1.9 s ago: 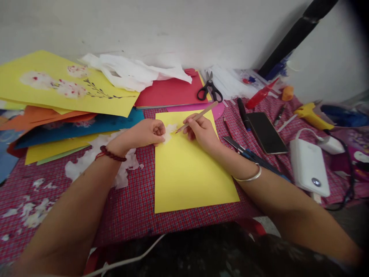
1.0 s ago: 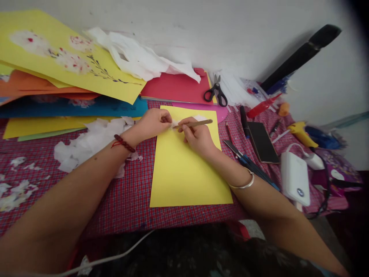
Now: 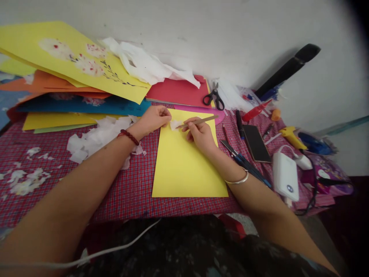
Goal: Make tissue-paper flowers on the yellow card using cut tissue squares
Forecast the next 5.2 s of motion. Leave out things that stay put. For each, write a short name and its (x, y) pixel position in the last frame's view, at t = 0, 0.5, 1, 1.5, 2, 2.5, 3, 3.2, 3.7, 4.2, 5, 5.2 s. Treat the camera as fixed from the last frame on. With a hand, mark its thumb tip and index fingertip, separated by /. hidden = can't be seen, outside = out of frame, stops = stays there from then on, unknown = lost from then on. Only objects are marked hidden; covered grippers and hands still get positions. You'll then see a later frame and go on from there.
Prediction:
metal tweezers: (197, 122) (188, 132) (202, 119) (199, 120) (201, 120) (200, 119) (199, 126) (197, 129) (197, 127) (203, 118) (203, 120) (200, 120)
white tissue square: hidden hidden hidden hidden (134, 133) (162, 126) (178, 127) (179, 130) (182, 128) (175, 133) stops
left hand: (170, 120)/(170, 120) (172, 125)/(174, 127) (173, 123)/(174, 124) (135, 146)/(142, 145) (138, 139)/(136, 140) (167, 129)/(166, 122) (178, 133)/(179, 122) (177, 135)/(178, 126) (179, 131)/(176, 133) (168, 128)/(167, 132) (165, 124)/(167, 125) (171, 130)/(169, 133)
right hand: (186, 119)/(186, 123) (181, 129)/(175, 130) (199, 112)/(196, 118) (188, 118)/(188, 124) (189, 120)/(188, 124) (189, 118)/(188, 122) (186, 122)/(188, 124) (184, 128)/(188, 126) (186, 126)/(190, 125) (194, 115)/(193, 117) (193, 114)/(194, 121) (189, 116)/(190, 121)

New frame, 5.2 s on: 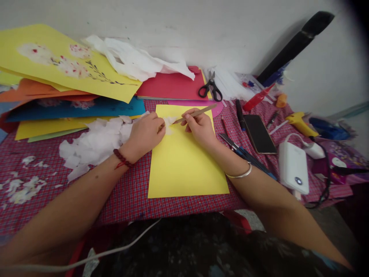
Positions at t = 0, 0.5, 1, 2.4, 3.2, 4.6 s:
metal tweezers: (194, 115) (188, 115) (188, 114) (181, 126) (191, 118) (196, 116)
white tissue square: (168, 130) (168, 130) (163, 126) (167, 122) (167, 122) (172, 121)
left hand: (165, 127)/(163, 131) (164, 138)/(170, 130) (159, 122)/(157, 125) (163, 118)/(163, 121) (161, 121)/(161, 121) (165, 123)/(166, 122)
right hand: (181, 111)/(183, 116) (180, 116)/(176, 117) (180, 114)/(176, 116) (175, 126)/(169, 127) (180, 117)/(180, 122) (185, 114)/(183, 120)

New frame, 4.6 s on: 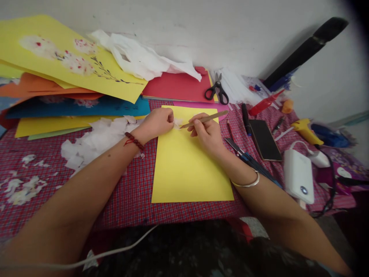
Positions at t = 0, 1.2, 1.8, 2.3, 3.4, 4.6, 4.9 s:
metal tweezers: (204, 119) (202, 118) (199, 120) (203, 118) (196, 122) (188, 131) (185, 135)
white tissue square: hidden hidden hidden (140, 136) (175, 123) stops
left hand: (170, 124)/(171, 123) (170, 123)/(172, 118) (140, 159)/(139, 153) (139, 127)/(137, 130) (172, 119)/(170, 122) (170, 121)/(168, 121) (173, 125)/(171, 121)
right hand: (192, 118)/(189, 123) (198, 111)/(194, 119) (188, 117)/(188, 124) (192, 114)/(190, 120) (185, 124)/(182, 128) (183, 129)/(177, 130) (181, 132)/(175, 132)

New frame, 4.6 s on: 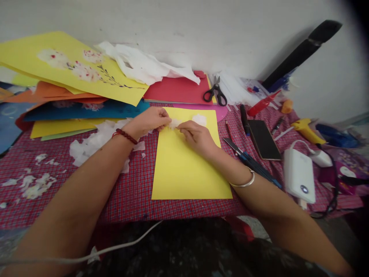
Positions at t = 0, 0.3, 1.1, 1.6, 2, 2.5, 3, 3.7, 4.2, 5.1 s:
metal tweezers: (187, 132) (185, 135) (200, 119) (206, 115) (209, 113) (202, 113) (205, 112) (211, 110) (203, 115) (198, 116)
white tissue square: hidden hidden hidden (143, 126) (183, 118) (170, 109) (183, 118) (185, 122) (181, 125) (174, 123)
left hand: (170, 122)/(168, 122) (173, 126)/(171, 122) (151, 120)/(153, 119) (145, 129)/(143, 131) (184, 119)/(180, 118) (169, 110)/(165, 108) (180, 115)/(178, 115) (182, 120)/(183, 116) (179, 118)/(179, 121) (170, 110)/(171, 115)
right hand: (182, 129)/(177, 130) (181, 133)/(174, 132) (188, 117)/(188, 124) (198, 109)/(197, 117) (200, 108)/(198, 115) (193, 114)/(191, 116) (195, 111)/(193, 114) (201, 106)/(199, 111) (193, 116)/(191, 117) (189, 118)/(187, 119)

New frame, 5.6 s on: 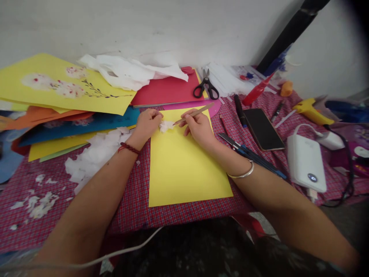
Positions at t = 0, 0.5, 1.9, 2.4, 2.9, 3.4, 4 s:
white tissue square: hidden hidden (113, 152) (154, 134) (155, 122) (152, 129) (166, 132)
left hand: (161, 117)/(162, 120) (161, 117)/(162, 118) (118, 156)/(112, 157) (154, 134)/(151, 132) (156, 120)/(153, 122) (156, 124)/(152, 126) (167, 129)/(165, 130)
right hand: (185, 115)/(183, 117) (177, 117)/(176, 120) (177, 117)/(179, 123) (181, 112)/(177, 116) (181, 115)/(178, 121) (178, 116)/(174, 122) (178, 115)/(174, 119)

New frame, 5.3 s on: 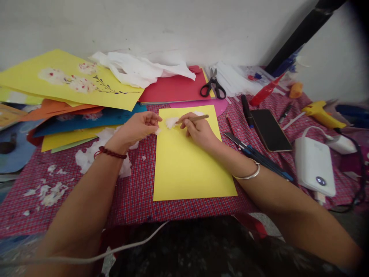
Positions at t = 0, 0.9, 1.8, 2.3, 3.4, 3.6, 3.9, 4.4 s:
metal tweezers: (192, 119) (195, 118) (200, 115) (195, 116) (196, 114) (194, 116) stops
white tissue square: hidden hidden hidden hidden (141, 131) (161, 120) (167, 120) (170, 131)
left hand: (159, 131)/(162, 123) (170, 125)/(174, 118) (152, 109)/(154, 107) (127, 154)/(126, 155) (144, 129)/(137, 128) (159, 120)/(159, 116) (166, 116)/(164, 116) (167, 135)/(167, 133)
right hand: (183, 119)/(179, 123) (184, 117)/(182, 123) (189, 113)/(185, 119) (188, 111)/(187, 121) (188, 112)/(187, 120) (186, 116)/(183, 121) (181, 116)/(180, 119) (182, 116)/(182, 120)

